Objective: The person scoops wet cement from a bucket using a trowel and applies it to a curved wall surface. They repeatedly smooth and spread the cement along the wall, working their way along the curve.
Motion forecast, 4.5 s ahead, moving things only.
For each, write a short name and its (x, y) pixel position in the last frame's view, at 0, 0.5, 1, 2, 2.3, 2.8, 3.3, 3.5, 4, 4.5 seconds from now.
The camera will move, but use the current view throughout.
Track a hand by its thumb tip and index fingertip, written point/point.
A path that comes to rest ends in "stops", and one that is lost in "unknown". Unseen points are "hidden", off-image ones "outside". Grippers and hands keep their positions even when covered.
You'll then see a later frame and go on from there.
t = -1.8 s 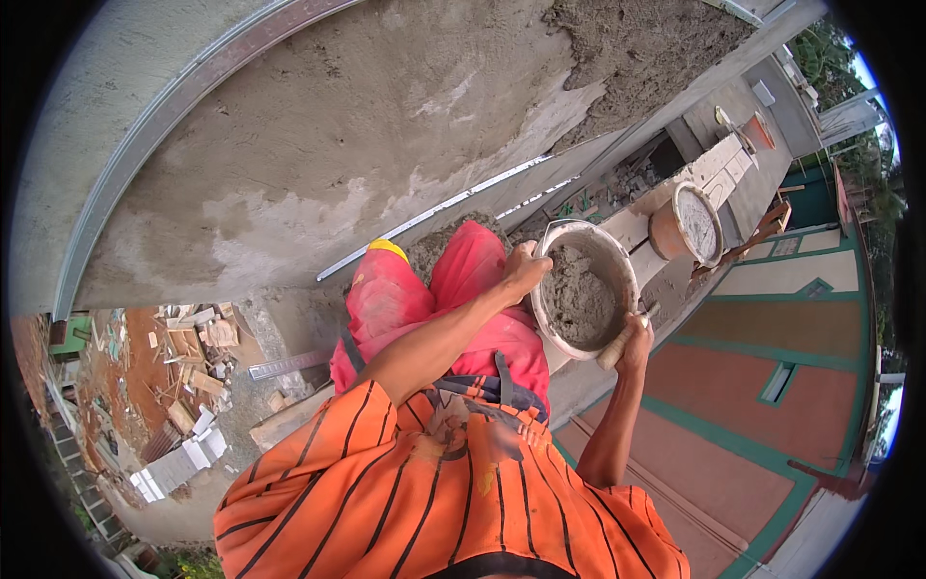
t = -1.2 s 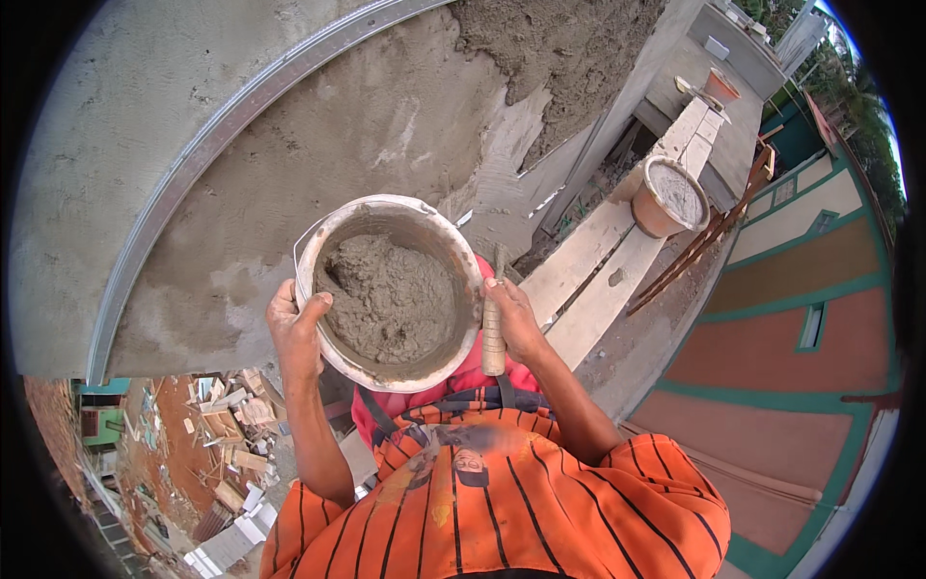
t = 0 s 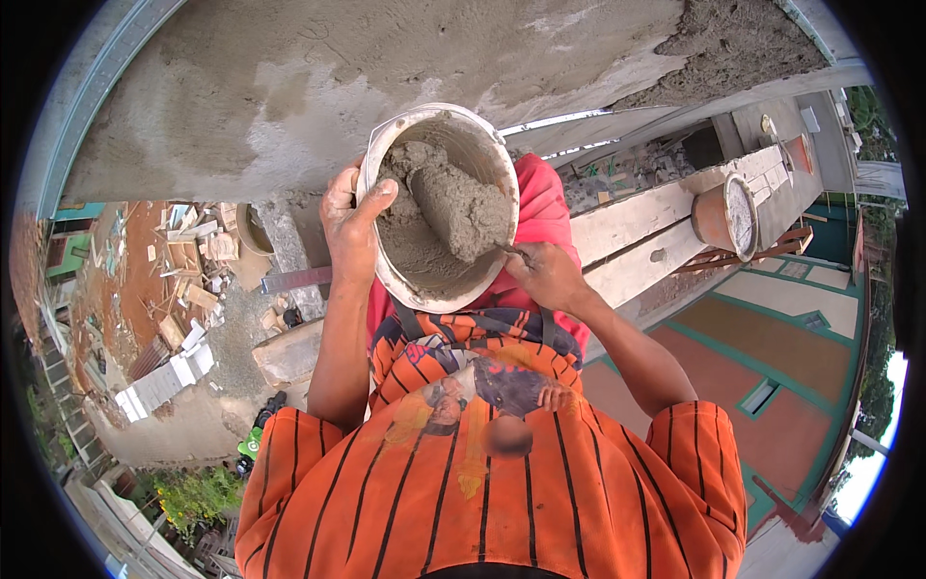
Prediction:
small white-rimmed mortar bucket: (438, 207) (439, 200) (416, 185) (439, 191) (468, 202) (444, 194) (435, 188) (418, 183) (343, 206) (330, 253)
wooden-handled trowel: (475, 224) (468, 224) (636, 186) (591, 101) (501, 217) (466, 216) (465, 212) (489, 202) (667, 171) (623, 109)
left hand: (389, 185)/(387, 165) (373, 175)/(373, 159) (339, 170)/(339, 137) (372, 173)/(374, 144) (427, 179)/(429, 146) (387, 172)/(383, 151) (369, 165)/(368, 141) (348, 162)/(349, 130) (273, 223)/(283, 186) (279, 290)/(246, 242)
right hand: (509, 258)/(512, 263) (500, 269)/(501, 276) (619, 236)/(617, 213) (605, 171)/(603, 172) (525, 244)/(536, 243) (498, 251)/(507, 247) (491, 258)/(496, 257) (510, 247)/(505, 248) (637, 180)/(643, 174) (581, 106)/(596, 110)

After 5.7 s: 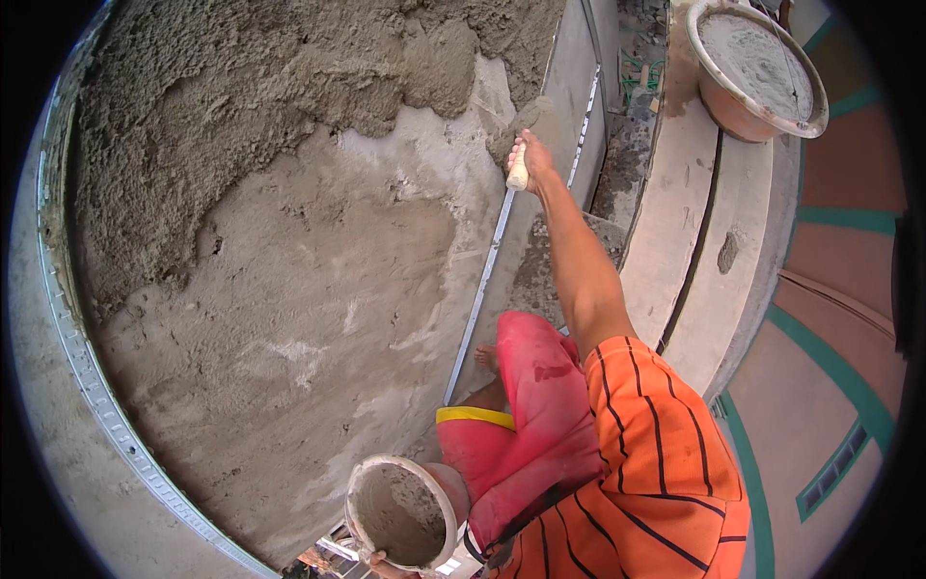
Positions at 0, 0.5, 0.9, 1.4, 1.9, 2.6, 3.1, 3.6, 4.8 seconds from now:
small white-rimmed mortar bucket: (404, 511) (405, 505) (414, 499) (422, 498) (416, 498) (415, 487) (413, 494) (426, 495) (413, 481)
wooden-handled trowel: (522, 140) (603, 141) (433, 222) (479, 469) (460, 490) (641, 250) (488, 150) (467, 426) (476, 383)
left hand: (380, 548)/(378, 525) (380, 546)/(376, 522) (382, 543)/(374, 517) (400, 519)/(384, 507) (390, 519)/(372, 505) (377, 530)/(366, 500) (386, 540)/(369, 516) (402, 519)/(385, 505) (377, 522)/(362, 492)
right hand: (526, 131)/(518, 143) (558, 160)/(576, 153) (447, 345)/(443, 315) (513, 474)/(521, 458) (497, 504)/(510, 490) (591, 315)/(605, 276) (480, 224)/(499, 201) (511, 445)/(514, 419) (513, 460)/(496, 420)

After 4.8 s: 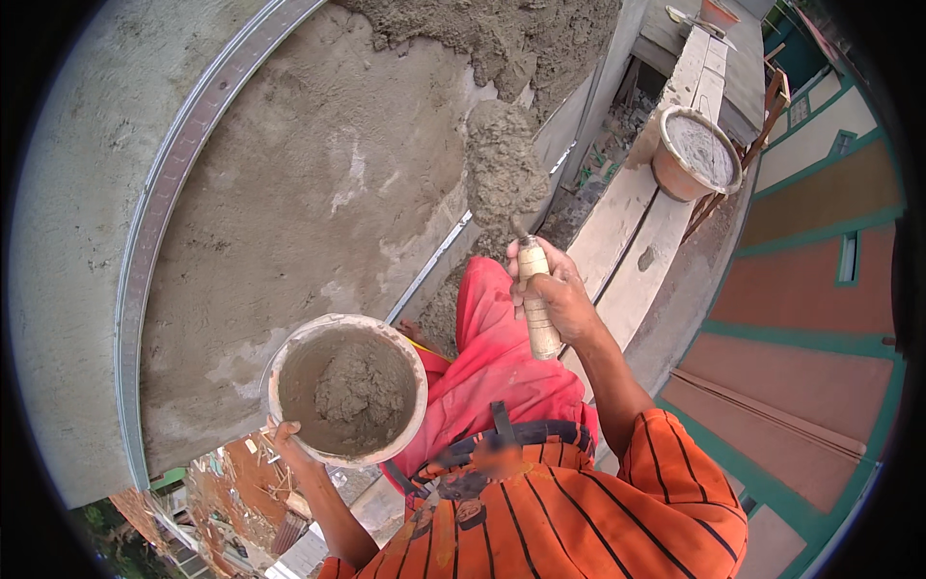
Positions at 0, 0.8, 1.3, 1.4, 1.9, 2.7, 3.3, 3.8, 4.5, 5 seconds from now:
small white-rimmed mortar bucket: (347, 389) (329, 426) (328, 425) (329, 419) (330, 415) (372, 401) (353, 405) (350, 401) (339, 403) (326, 427)
wooden-handled trowel: (517, 210) (528, 135) (547, 88) (553, 73) (628, 148) (417, 368) (398, 396) (386, 392) (511, 234) (493, 174)
left hand: (296, 429)/(284, 395) (295, 467)/(278, 444) (298, 466)/(280, 445) (297, 463)/(278, 441) (298, 454)/(280, 432) (356, 429)/(328, 397) (324, 435)/(306, 419) (324, 438)/(305, 417) (297, 453)/(292, 424) (297, 474)/(289, 448)
right hand: (522, 283)/(511, 254) (518, 133)/(523, 131) (527, 84)/(528, 83) (536, 76)/(537, 72) (566, 136)/(587, 140) (447, 367)/(456, 356) (435, 405)/(448, 390) (430, 409)/(444, 393) (497, 274)/(499, 257) (459, 211)/(480, 199)

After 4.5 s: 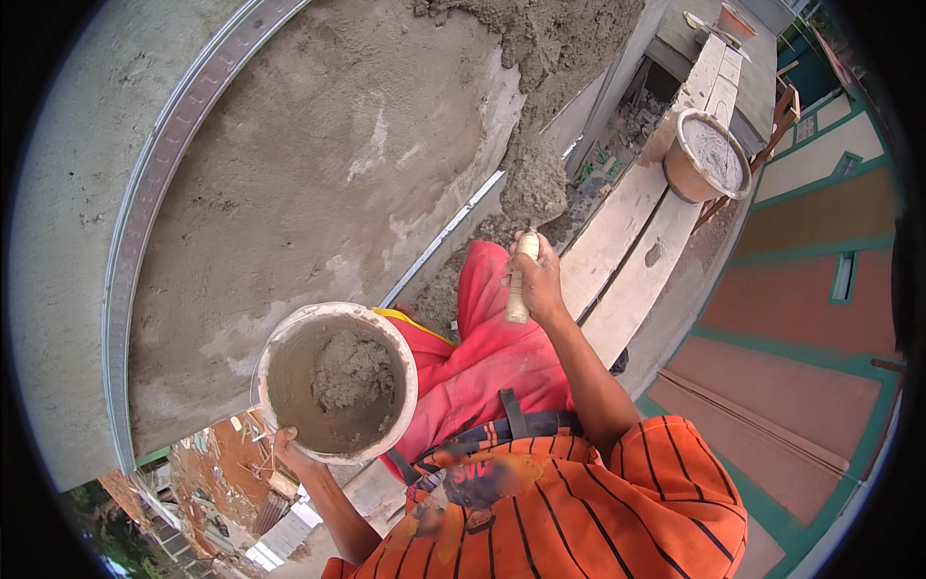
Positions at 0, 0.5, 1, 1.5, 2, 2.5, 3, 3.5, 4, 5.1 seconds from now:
small white-rimmed mortar bucket: (337, 382) (321, 407) (317, 403) (313, 409) (318, 398) (321, 396) (349, 377) (367, 387) (363, 395) (340, 374)
wooden-handled trowel: (531, 217) (511, 157) (502, 196) (507, 167) (528, 140) (577, 154) (457, 176) (415, 364) (425, 406) (600, 193)
left hand: (291, 434)/(287, 403) (290, 456)/(282, 428) (287, 452)/(274, 428) (279, 452)/(266, 435) (281, 442)/(270, 421) (287, 447)/(278, 423) (306, 428)/(287, 397) (359, 418)/(337, 392) (371, 428)/(355, 408) (293, 421)/(284, 393)
right hand: (514, 257)/(517, 240) (474, 192)/(496, 181) (489, 194)/(486, 198) (506, 157)/(503, 159) (511, 147)/(512, 147) (539, 168)/(548, 159) (453, 269)/(462, 247) (465, 360)/(457, 345) (453, 416)/(467, 414) (571, 252)/(574, 226)

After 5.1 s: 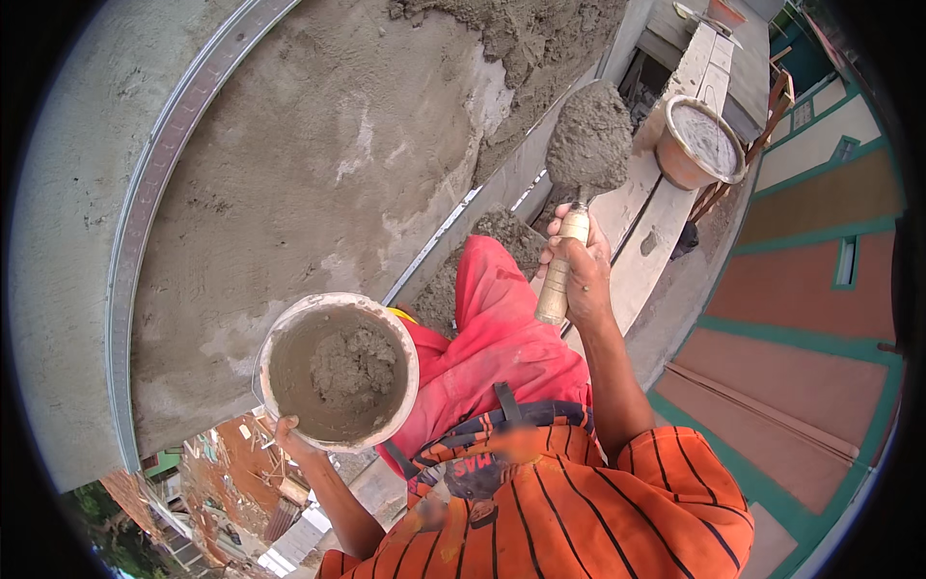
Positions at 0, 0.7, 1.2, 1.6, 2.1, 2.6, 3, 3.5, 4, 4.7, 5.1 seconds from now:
small white-rimmed mortar bucket: (339, 372) (338, 374) (338, 374) (339, 369) (336, 377) (348, 366) (382, 357) (367, 376) (364, 369) (347, 357) (347, 356)
wooden-handled trowel: (583, 181) (466, 202) (488, 130) (524, 113) (649, 132) (497, 141) (403, 328) (424, 393) (394, 381) (571, 192) (507, 110)
left hand: (293, 420)/(284, 392) (289, 422)/(292, 409) (294, 422)/(284, 394) (291, 419)/(281, 388) (291, 423)/(288, 399) (305, 416)/(285, 384) (358, 389)/(337, 360) (377, 414)/(366, 402) (339, 417)/(318, 392) (300, 400)/(277, 375) (303, 405)/(277, 376)
right hand: (557, 240)/(560, 214) (441, 261)/(452, 245) (501, 117)/(497, 120) (512, 109)/(510, 113) (597, 115)/(610, 119) (485, 219)/(487, 203) (447, 343)/(445, 325) (443, 399)/(457, 389) (437, 402)/(449, 393) (539, 261)/(542, 230) (465, 151)/(497, 134)

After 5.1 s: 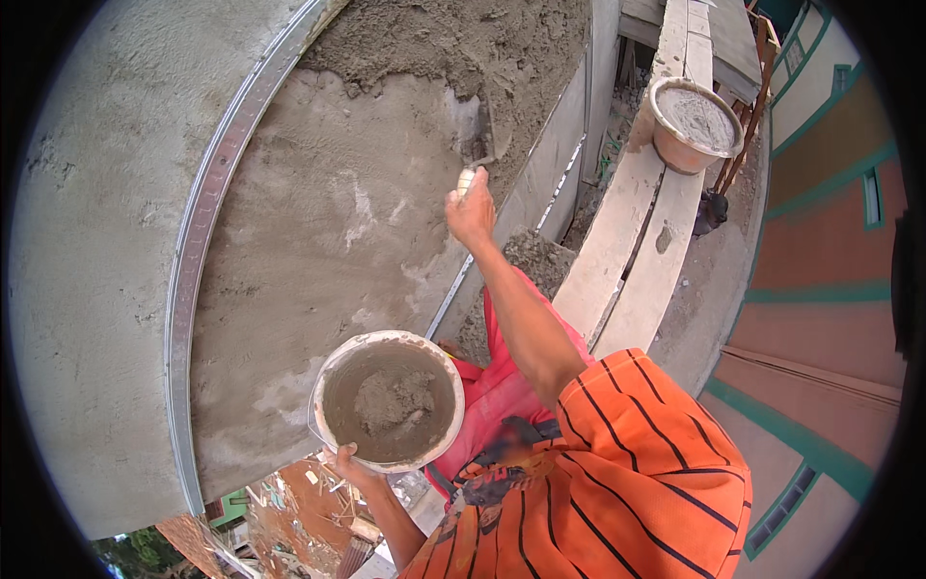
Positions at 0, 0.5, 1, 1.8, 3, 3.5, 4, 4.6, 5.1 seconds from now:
small white-rimmed mortar bucket: (388, 401) (412, 395) (414, 405) (396, 416) (387, 395) (391, 398) (393, 398) (391, 395) (387, 402)
wooden-handled trowel: (483, 145) (410, 347) (436, 377) (424, 433) (614, 169) (458, 166) (477, 112) (420, 117) (593, 114)
left hand: (352, 448)/(328, 427) (386, 430)/(366, 405) (409, 446)/(394, 424) (387, 455)/(360, 436) (359, 440)/(335, 424) (361, 441)/(336, 424) (363, 445)/(337, 427) (356, 437)/(330, 419) (355, 446)/(330, 427)
right hand: (454, 195)/(480, 170) (467, 359)/(457, 344) (470, 382)/(463, 371) (460, 440)/(467, 429) (522, 196)/(567, 179) (413, 235)/(428, 207) (437, 124)/(445, 123) (395, 171)/(396, 137) (522, 128)/(551, 114)

